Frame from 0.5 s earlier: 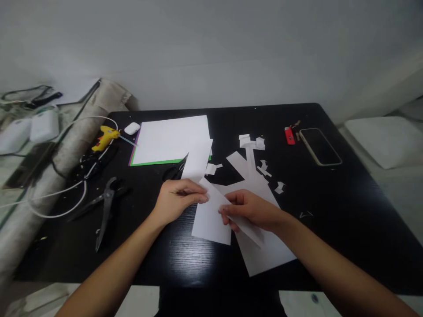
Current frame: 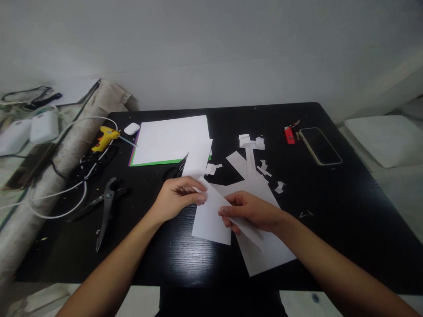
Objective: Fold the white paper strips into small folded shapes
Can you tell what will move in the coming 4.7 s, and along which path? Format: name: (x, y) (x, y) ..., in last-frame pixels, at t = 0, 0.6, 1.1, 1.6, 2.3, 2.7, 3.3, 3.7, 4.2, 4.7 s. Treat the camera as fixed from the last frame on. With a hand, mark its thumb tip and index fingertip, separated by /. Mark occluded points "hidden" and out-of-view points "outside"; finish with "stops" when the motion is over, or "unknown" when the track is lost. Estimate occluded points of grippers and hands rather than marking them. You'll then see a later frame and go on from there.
folded white paper strip: (229, 213) (224, 209) (222, 207) (219, 206) (217, 204) (219, 208) (218, 205) (214, 199) (208, 192) (200, 183)
left hand: (206, 197)/(205, 192) (211, 205)/(210, 201) (214, 208)/(213, 206) (216, 211)/(215, 209) (215, 211)/(214, 209) (217, 216)/(219, 213) (213, 211)/(215, 207) (211, 206)/(212, 203) (205, 199)/(206, 194) (197, 189)/(197, 184)
right hand: (220, 211)/(225, 220) (219, 209)/(223, 220) (218, 208)/(219, 216) (218, 209)/(220, 219) (218, 211)/(219, 219) (217, 200)/(218, 207) (218, 199)/(222, 208) (219, 196)/(220, 208) (219, 194)/(220, 205) (222, 189)/(224, 196)

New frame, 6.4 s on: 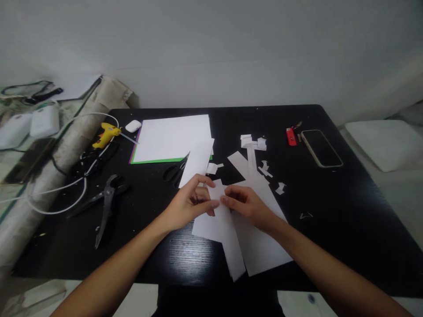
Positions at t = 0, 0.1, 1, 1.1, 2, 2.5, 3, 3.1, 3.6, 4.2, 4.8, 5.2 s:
folded white paper strip: (227, 227) (227, 228) (223, 217) (223, 217) (222, 219) (207, 195) (202, 188) (201, 187) (200, 188) (201, 189) (220, 221) (225, 221)
left hand: (218, 203)/(213, 188) (219, 206)/(215, 186) (215, 195)/(214, 174) (214, 194)/(214, 173) (217, 191)/(214, 194) (194, 172)/(192, 179) (201, 176)/(200, 182) (205, 180)/(202, 186) (199, 175)/(195, 176) (182, 161)/(181, 166) (212, 186)/(209, 192) (208, 183)/(206, 187)
right hand: (219, 198)/(227, 206) (220, 197)/(227, 206) (218, 196)/(223, 206) (218, 196)/(222, 205) (214, 203)/(217, 213) (215, 199)/(216, 212) (216, 195)/(217, 206) (216, 196)/(216, 205) (215, 197)/(216, 208) (216, 197)/(217, 208) (216, 205)/(220, 214) (216, 203)/(222, 213)

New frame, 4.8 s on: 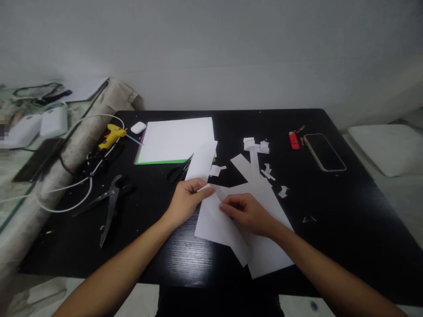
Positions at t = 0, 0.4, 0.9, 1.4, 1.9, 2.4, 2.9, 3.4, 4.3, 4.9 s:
folded white paper strip: (223, 223) (228, 223) (230, 223) (234, 229) (219, 210) (204, 191) (195, 182) (222, 216) (203, 192) (221, 215)
left hand: (216, 188)/(212, 194) (211, 185)/(210, 189) (214, 187)/(211, 193) (217, 191)/(214, 197) (207, 180)/(206, 184) (196, 174)/(192, 178) (182, 161)/(180, 165) (219, 193)/(212, 205) (195, 172)/(191, 182) (218, 192)/(213, 200)
right hand: (219, 207)/(223, 217) (219, 205)/(225, 215) (220, 203)/(222, 212) (221, 202)/(224, 212) (222, 202)/(223, 211) (223, 201)/(225, 209) (228, 198)/(231, 207) (221, 204)/(223, 207) stops

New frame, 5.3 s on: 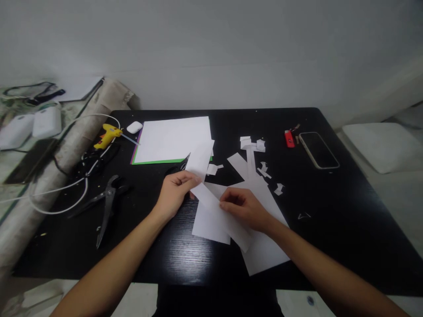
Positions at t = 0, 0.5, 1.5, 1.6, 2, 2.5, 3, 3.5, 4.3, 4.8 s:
folded white paper strip: (220, 214) (220, 214) (220, 212) (220, 213) (220, 212) (233, 229) (233, 228) (209, 202) (207, 196) (189, 180)
left hand: (201, 179)/(200, 184) (210, 188)/(203, 175) (214, 194)/(211, 194) (210, 188)/(207, 190) (202, 179)/(199, 181) (215, 193)/(210, 196) (217, 195)/(213, 200) (188, 170)/(185, 175) (216, 193)/(213, 194) (198, 178)/(194, 178)

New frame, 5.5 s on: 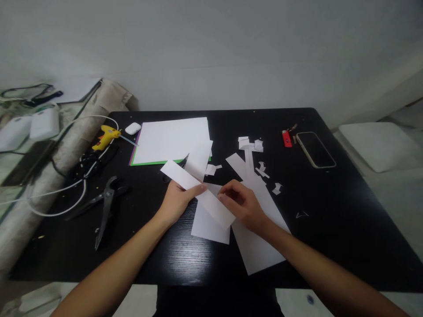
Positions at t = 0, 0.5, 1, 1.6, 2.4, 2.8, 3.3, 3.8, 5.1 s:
folded white paper strip: (198, 192) (206, 198) (208, 201) (228, 230) (230, 224) (214, 207) (205, 195) (199, 189) (204, 194)
left hand: (205, 185)/(201, 185) (203, 183)/(198, 181) (185, 167)/(184, 171) (213, 189)/(211, 195) (215, 193)/(209, 200) (197, 176)/(192, 182) (192, 169)/(191, 172) (210, 191)/(207, 190) (173, 158)/(172, 164)
right hand: (220, 194)/(221, 196) (216, 203)/(220, 208) (217, 205)/(221, 209) (217, 203)/(218, 207) (223, 206)/(223, 209) (224, 206)/(225, 209) (224, 203)/(225, 206) (223, 203)/(224, 206) (217, 202)/(219, 207)

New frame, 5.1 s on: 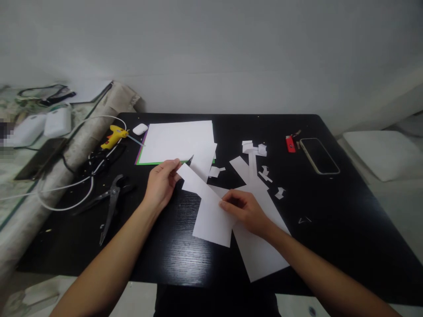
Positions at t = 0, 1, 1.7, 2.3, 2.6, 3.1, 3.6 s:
folded white paper strip: (208, 195) (213, 200) (214, 201) (214, 200) (219, 210) (229, 224) (216, 204)
left hand: (179, 159)/(178, 164) (216, 194)/(209, 192) (198, 177)/(195, 180) (194, 172)/(192, 175) (202, 180)/(200, 183) (214, 189)/(211, 195) (196, 175)/(194, 178)

